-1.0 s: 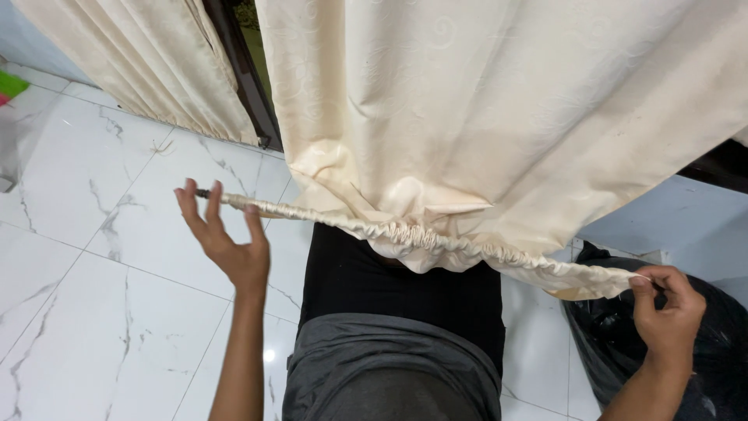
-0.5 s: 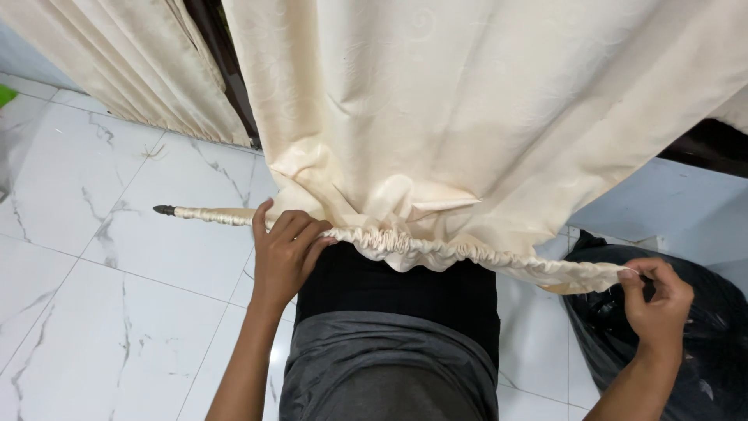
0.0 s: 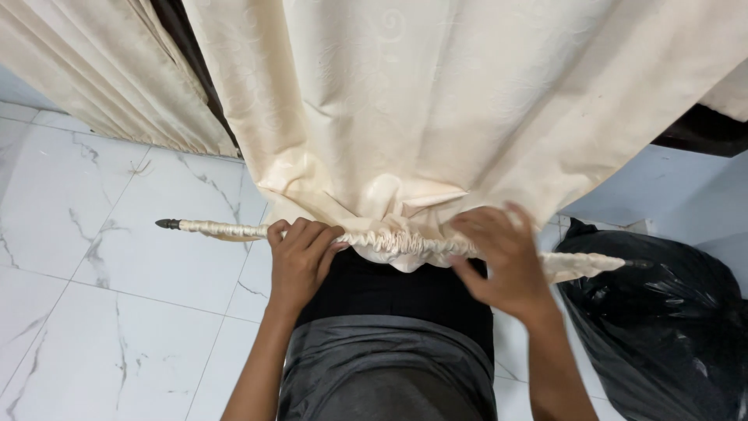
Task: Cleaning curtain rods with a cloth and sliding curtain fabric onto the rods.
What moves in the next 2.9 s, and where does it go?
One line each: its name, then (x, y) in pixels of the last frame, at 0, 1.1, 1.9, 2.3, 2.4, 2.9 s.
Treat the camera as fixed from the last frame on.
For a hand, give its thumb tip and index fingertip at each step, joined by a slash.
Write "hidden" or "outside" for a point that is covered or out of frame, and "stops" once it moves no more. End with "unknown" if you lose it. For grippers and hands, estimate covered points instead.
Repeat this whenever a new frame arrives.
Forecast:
curtain rod with dark finials: (403, 242) (414, 226) (409, 213) (404, 219) (403, 218) (411, 191)
cream patterned curtain: (421, 126) (431, 115) (428, 114) (428, 118) (425, 118) (425, 108)
left hand: (343, 243)/(339, 232) (366, 226)/(366, 215) (340, 220)/(338, 210) (333, 221)/(331, 211) (332, 220)/(329, 210) (355, 191)/(353, 182)
right hand: (457, 254)/(460, 226) (451, 238)/(453, 216) (503, 230)/(517, 198) (542, 230)/(545, 211) (542, 229)/(543, 207) (545, 202)/(548, 194)

